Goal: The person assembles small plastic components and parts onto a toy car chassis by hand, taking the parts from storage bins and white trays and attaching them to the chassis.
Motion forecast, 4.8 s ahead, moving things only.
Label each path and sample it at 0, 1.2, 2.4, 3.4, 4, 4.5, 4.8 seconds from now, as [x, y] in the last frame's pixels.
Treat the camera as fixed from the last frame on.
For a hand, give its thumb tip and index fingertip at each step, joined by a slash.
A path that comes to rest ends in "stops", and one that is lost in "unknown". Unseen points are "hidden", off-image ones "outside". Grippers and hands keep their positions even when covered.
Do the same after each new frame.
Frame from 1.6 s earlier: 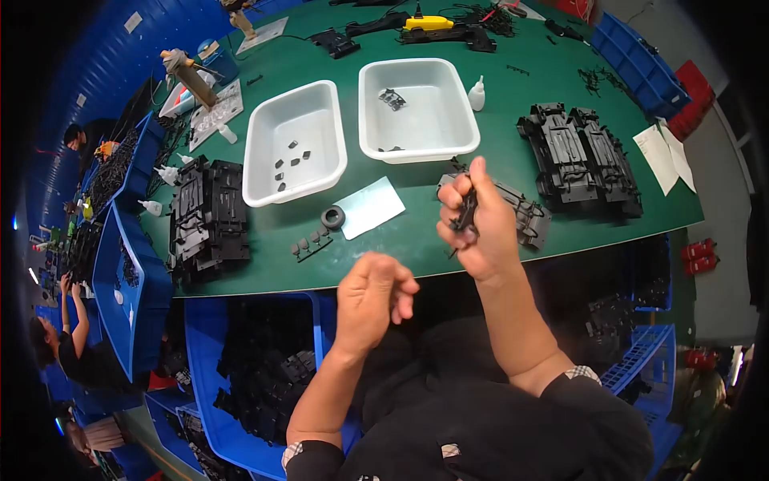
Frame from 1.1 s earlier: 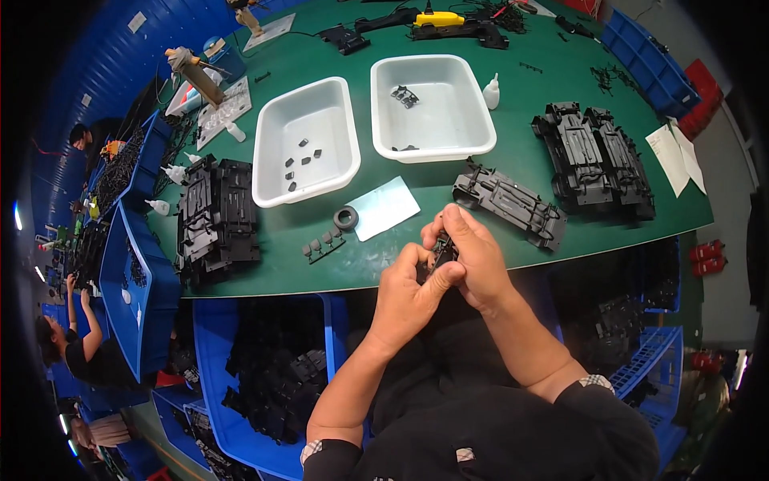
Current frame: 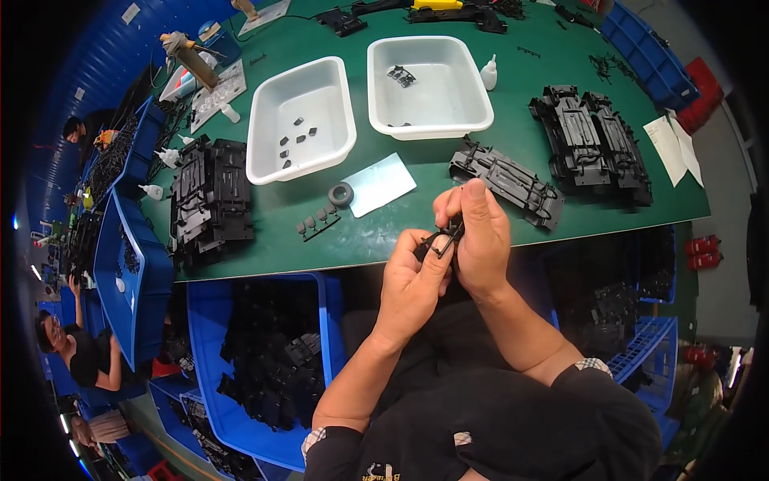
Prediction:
black plastic sprue with small parts: [318, 221] [318, 221] [318, 221] [376, 252] [390, 251] [402, 250] [395, 262]
left hand: [444, 239]/[439, 247] [458, 262]/[454, 270] [280, 176]/[275, 170] [379, 290]/[356, 265] [397, 328]/[394, 361] [302, 263]/[338, 288] [362, 252]/[402, 269]
right hand: [480, 184]/[452, 213] [454, 189]/[440, 218] [479, 250]/[463, 246] [381, 260]/[376, 264] [414, 346]/[424, 359] [405, 188]/[405, 231] [382, 224]/[394, 253]

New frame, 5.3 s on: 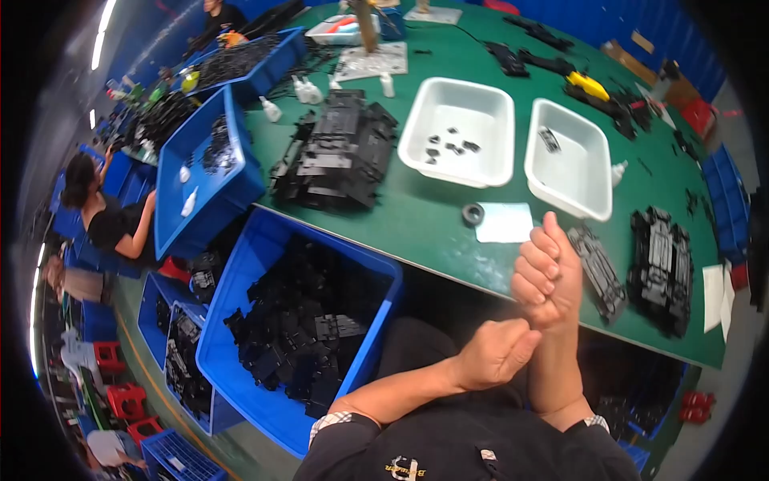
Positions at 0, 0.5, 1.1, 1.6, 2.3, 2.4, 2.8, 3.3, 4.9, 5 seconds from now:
black toy car chassis: [600, 273] [600, 273] [600, 273] [600, 273] [595, 273] [555, 270] [431, 278] [375, 304] hidden hidden
small black plastic flap: hidden hidden hidden hidden hidden hidden hidden [475, 148] [503, 220] [501, 220]
left hand: [525, 328]/[516, 339] [443, 310]/[449, 325] [472, 286]/[474, 296] [506, 194]/[500, 205] [534, 299]/[530, 263] [540, 310]/[536, 272] [441, 285]/[452, 268] [385, 318]/[399, 306] unknown

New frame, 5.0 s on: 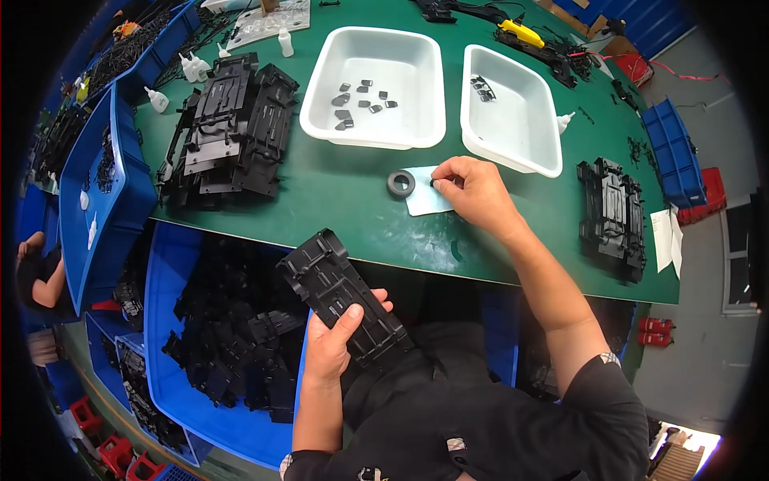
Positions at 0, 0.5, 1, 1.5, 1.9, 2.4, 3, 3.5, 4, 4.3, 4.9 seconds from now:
black toy car chassis: hidden [346, 296] [361, 265] [363, 276] [363, 280] [364, 282] [341, 275] [320, 285] [331, 294] [355, 291] [342, 290]
small black plastic flap: [434, 183] [442, 178] [460, 286] [453, 301] [453, 301] [449, 300] [421, 293] [393, 309] [401, 316] [424, 317] [413, 315]
small black plastic flap: hidden hidden hidden hidden hidden hidden hidden [368, 106] [425, 100] [464, 189] [432, 187]
right hand: [442, 184]/[439, 179] [450, 183]/[448, 179] [466, 289]/[474, 289] [459, 305]/[464, 306] [458, 304]/[463, 303] [461, 305]/[459, 305] [455, 277]/[450, 267] [382, 111]/[385, 105] [434, 108]/[431, 101] [470, 186]/[462, 180] [440, 185]/[434, 182]

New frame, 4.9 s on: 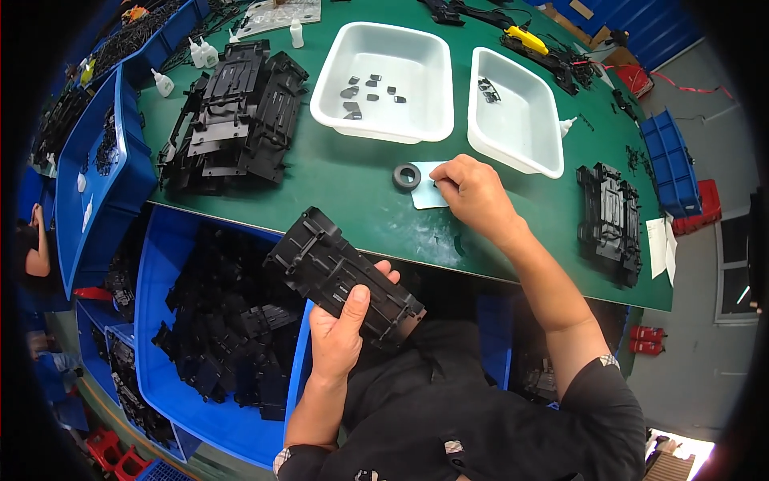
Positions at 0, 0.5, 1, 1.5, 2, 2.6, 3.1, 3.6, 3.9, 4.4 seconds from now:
black toy car chassis: [345, 279] [350, 276] [357, 243] [359, 244] [358, 241] [359, 236] [360, 249] [405, 253] [569, 223] [649, 251]
small black plastic flap: [416, 307] [422, 303] [439, 265] [446, 267] [443, 265] [441, 261] [437, 269] hidden hidden hidden
small black plastic flap: [436, 183] [442, 175] [457, 304] [438, 308] [434, 305] [432, 304] [427, 311] hidden hidden hidden
left hand: [362, 288]/[371, 264] [368, 283]/[378, 258] [380, 236]/[376, 203] [392, 239]/[387, 203] [395, 238]/[393, 203] [400, 240]/[389, 200] [393, 247]/[385, 211] [422, 265]/[426, 229] [455, 284]/[464, 245] [254, 281]/[255, 274]
right hand: [444, 181]/[438, 177] [454, 182]/[446, 174] [457, 308]/[466, 310] [441, 316]/[447, 316] [442, 314]/[442, 312] [445, 312]/[440, 308] [445, 317]/[442, 308] [423, 316]/[456, 242] [555, 278]/[585, 232] [646, 258]/[657, 255]

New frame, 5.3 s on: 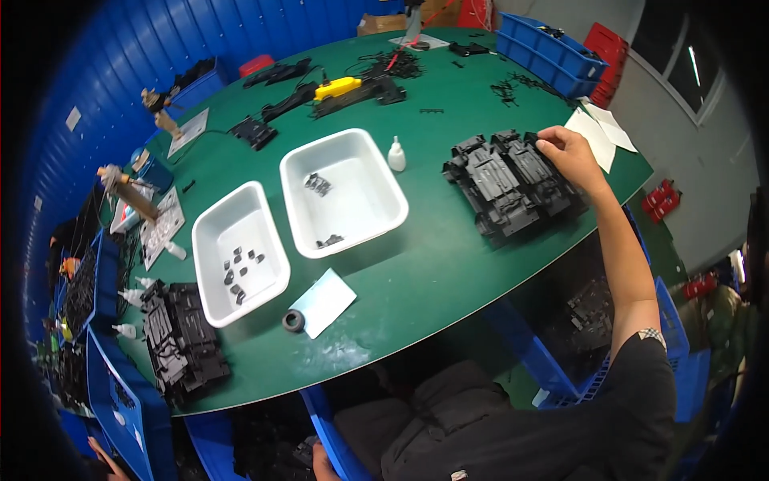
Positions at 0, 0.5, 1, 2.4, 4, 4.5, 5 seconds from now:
small white glue bottle: [396, 156] [396, 156] [409, 134] [328, 306] hidden [341, 288] [356, 299]
left hand: [323, 442]/[328, 442] [346, 442]/[330, 446] [330, 453]/[326, 480] outside outside outside outside
right hand: [531, 144]/[533, 137] [410, 161]/[426, 138] [420, 145]/[418, 138] [347, 303]/[341, 285] unknown

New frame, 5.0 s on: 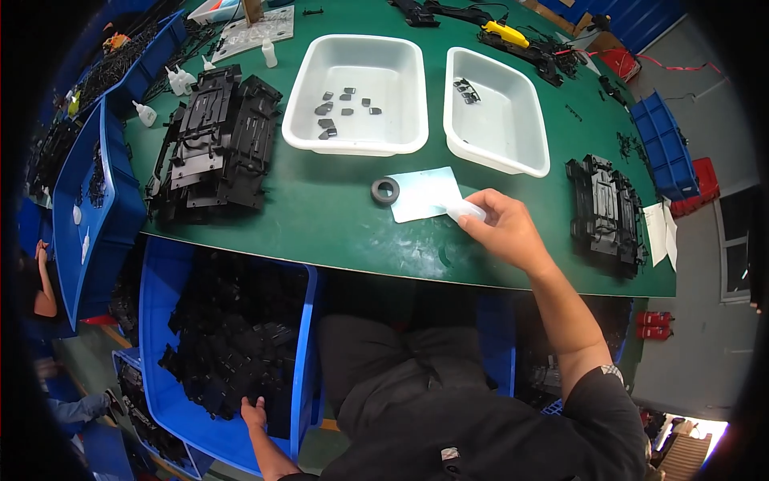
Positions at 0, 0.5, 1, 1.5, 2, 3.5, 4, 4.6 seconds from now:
small white glue bottle: [465, 212] [555, 153] [556, 131] stops
black toy car chassis: [244, 385] [231, 396] [251, 320] [272, 349] [284, 338] [269, 326] [270, 330] [311, 323]
small black plastic flap: hidden hidden hidden hidden hidden [355, 92] [367, 62] [428, 195]
left hand: [260, 397]/[251, 396] [201, 406]/[207, 395] [237, 322]/[242, 305] [254, 342]/[276, 310] [265, 339]/[301, 295] [285, 331]/[275, 313] [286, 332]/[277, 312] [328, 327]/[327, 313]
right hand: [465, 219]/[465, 212] [551, 162]/[544, 147] [546, 131]/[553, 130] [550, 136]/[560, 131] [586, 157]/[581, 143] [362, 88]/[367, 86] [370, 66]/[372, 66] [436, 195]/[432, 188]

